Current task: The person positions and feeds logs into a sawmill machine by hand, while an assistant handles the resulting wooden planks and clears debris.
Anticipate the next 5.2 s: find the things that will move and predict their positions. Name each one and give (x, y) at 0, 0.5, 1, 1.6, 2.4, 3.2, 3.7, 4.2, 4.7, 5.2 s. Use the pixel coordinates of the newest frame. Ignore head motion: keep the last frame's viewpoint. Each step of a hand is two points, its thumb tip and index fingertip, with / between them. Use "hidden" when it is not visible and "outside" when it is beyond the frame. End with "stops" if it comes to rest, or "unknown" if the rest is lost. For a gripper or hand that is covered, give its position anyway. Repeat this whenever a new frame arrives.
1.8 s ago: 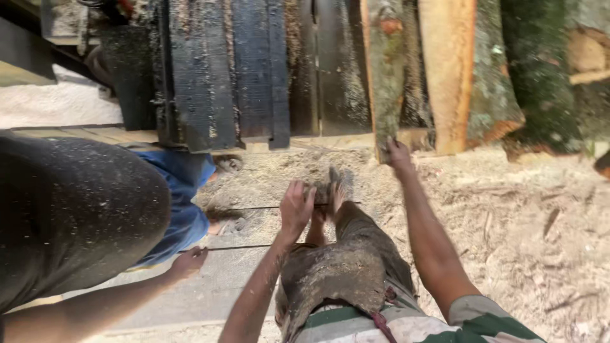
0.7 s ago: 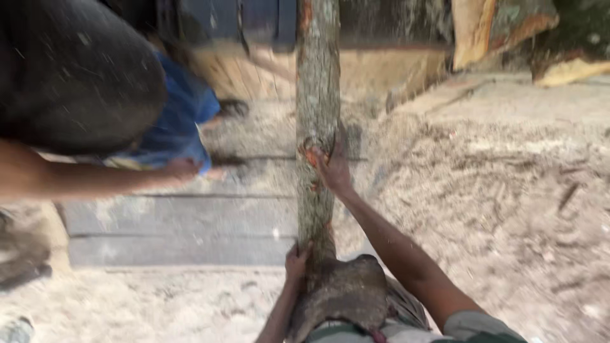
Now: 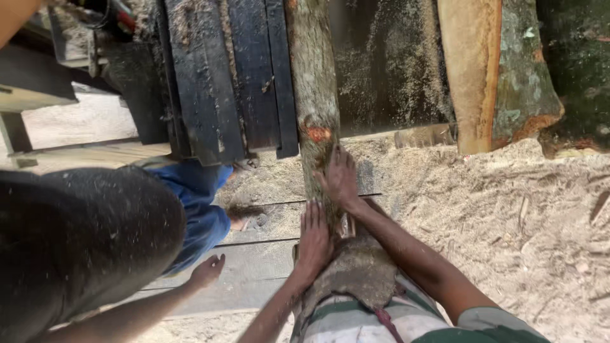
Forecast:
thin grey-barked log: (316, 110) (307, 69) (286, 50) hidden hidden hidden hidden hidden hidden hidden
long dark wooden strip: (281, 78) (281, 78) (281, 78) (295, 118) (226, 75) stops
thick mossy log with a sawn face: (496, 74) (496, 74) (496, 74) (496, 74) (496, 74) (464, 4) (438, 22) (369, 65) (361, 92) (367, 124)
left hand: (345, 236)/(317, 204) (319, 157)/(314, 137) (305, 139)/(296, 127) (309, 202)/(310, 202) (303, 193)/(314, 198) (460, 126)/(419, 139) (387, 135)/(406, 140) (315, 160)/(321, 162) (335, 135)/(359, 133) (338, 207)/(343, 206)
right hand: (309, 164)/(338, 136) (302, 102)/(321, 76) (342, 147)/(348, 120) (295, 133)/(302, 138) (437, 180)/(425, 179) (477, 49)/(465, 60) (431, 106)/(454, 117) (403, 128)/(393, 130) (397, 113)/(378, 114) (397, 180)/(389, 179)

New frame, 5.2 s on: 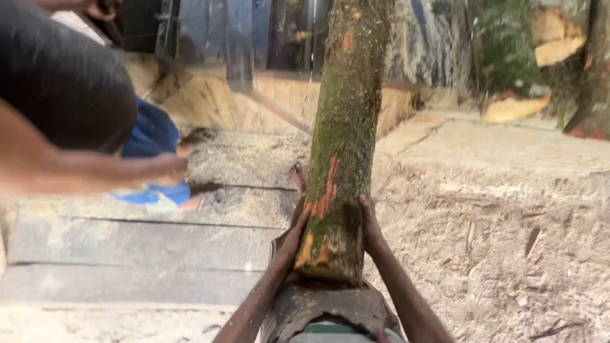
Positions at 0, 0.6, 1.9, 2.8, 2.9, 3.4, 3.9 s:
thick mossy log with a sawn face: (345, 138) (327, 183) (304, 162) (295, 110) (293, 98) (287, 33) outside
left hand: (305, 219)/(309, 221) (295, 267)/(300, 267) (278, 259)/(289, 257) (266, 198)/(278, 198) (263, 183)/(274, 185) (257, 114)/(263, 111) (234, 30)/(243, 31)
right hand: (365, 202)/(357, 201) (351, 246)/(357, 238) (334, 242)/(346, 228) (323, 173)/(327, 168) (320, 157)/(334, 155) (325, 83)/(333, 92) (322, 13)/(319, 12)

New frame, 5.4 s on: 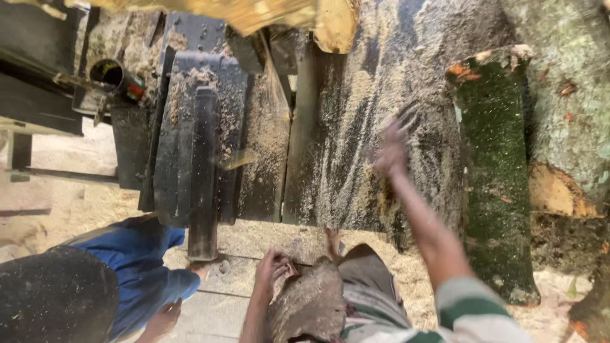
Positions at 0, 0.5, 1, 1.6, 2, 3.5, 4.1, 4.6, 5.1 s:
thick mossy log with a sawn face: (336, 23) (336, 23) (336, 23) (336, 23) (373, 215) (306, 275) (298, 231) (281, 188) (295, 138)
left hand: (271, 245)/(282, 251) (314, 238)/(316, 221) (305, 264)/(338, 259) (330, 293)/(339, 290) (323, 279)/(328, 267) outside (246, 327)/(265, 325) (251, 333)/(231, 278) (284, 218)/(259, 185)
right hand: (370, 141)/(387, 123) (305, 241)/(296, 221) (323, 233)/(336, 211) (422, 267)/(426, 263) (385, 287)/(382, 274) (327, 247)/(330, 233) (322, 205)/(338, 196) (288, 243)/(319, 217) (300, 147)/(331, 137)

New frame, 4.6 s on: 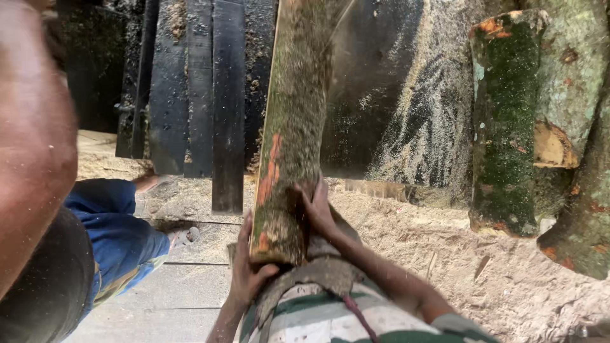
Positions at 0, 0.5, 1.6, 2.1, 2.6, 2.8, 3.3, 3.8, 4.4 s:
long dark wooden strip: (228, 107) (228, 107) (228, 107) (228, 107) (222, 87) (224, 88) (242, 66) stops
thick mossy log with a sawn face: (295, 131) (306, 86) (294, 14) hidden hidden hidden hidden hidden hidden
left hand: (271, 269)/(245, 218) (294, 164)/(272, 128) (270, 160)/(269, 151) (237, 164)/(245, 155) (320, 111)/(314, 109) (314, 141)/(312, 145) (290, 164)/(290, 166) (225, 163)/(225, 160) (126, 63)/(114, 65)
right hand: (298, 190)/(323, 170) (310, 95)/(336, 93) (343, 180)/(370, 157) (403, 134)/(432, 123) outside (469, 43)/(469, 36) (389, 153)/(384, 153) (373, 152)/(372, 153) (422, 126)/(421, 109)

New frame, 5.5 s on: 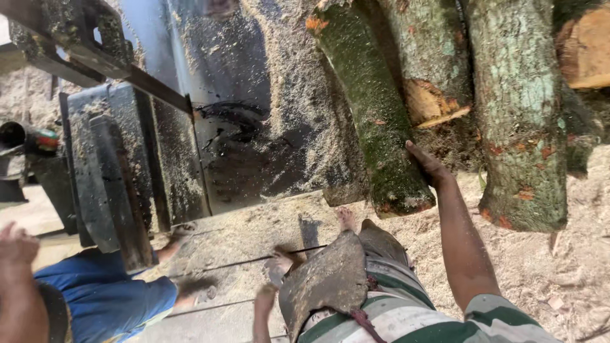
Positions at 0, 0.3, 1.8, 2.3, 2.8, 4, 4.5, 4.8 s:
short bent log, green on one side and pale on the other: (374, 110) (369, 116) (285, 123) (278, 149) (267, 222) (257, 239) (254, 227) (259, 205)
left hand: (279, 274)/(273, 272) (289, 227)/(284, 221) (282, 195)/(300, 190) (279, 218)/(306, 223) (275, 309)/(303, 308) (286, 311)/(291, 288) (284, 311)/(288, 289) (289, 294)/(288, 273)
right hand: (411, 143)/(411, 148) (400, 154)/(399, 158) (308, 199)/(333, 165) (299, 219)/(326, 193) (291, 327)/(322, 279) (284, 314)/(309, 267) (291, 305)/(311, 258) (295, 283)/(317, 236)

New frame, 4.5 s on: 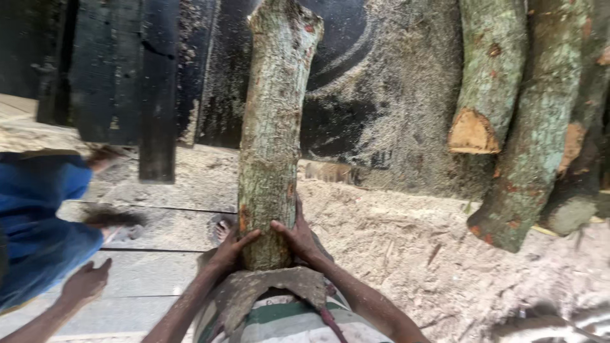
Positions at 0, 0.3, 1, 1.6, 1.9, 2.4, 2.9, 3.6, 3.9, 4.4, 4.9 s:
short bent log, green on one side and pale on the other: (274, 135) (284, 118) (285, 42) (295, 9) outside outside outside (295, 48) (292, 105) (242, 173) (244, 140)
left hand: (258, 231)/(255, 217) (272, 215)/(259, 202) (289, 136)/(263, 120) (301, 49)/(268, 60) (299, 35)/(265, 41) (258, 87)/(229, 68) (234, 136)/(217, 121) (227, 171)/(216, 154) (236, 189)/(229, 177) (210, 251)/(207, 237) (211, 222)/(212, 214)
right hand: (274, 224)/(296, 193) (286, 205)/(310, 175) (290, 113)/(310, 90) (301, 24)/(325, 13) outside outside (391, 64)/(422, 71) (310, 55)/(339, 44) (271, 118)/(315, 94) (242, 227)/(265, 201) (245, 199)/(264, 185)

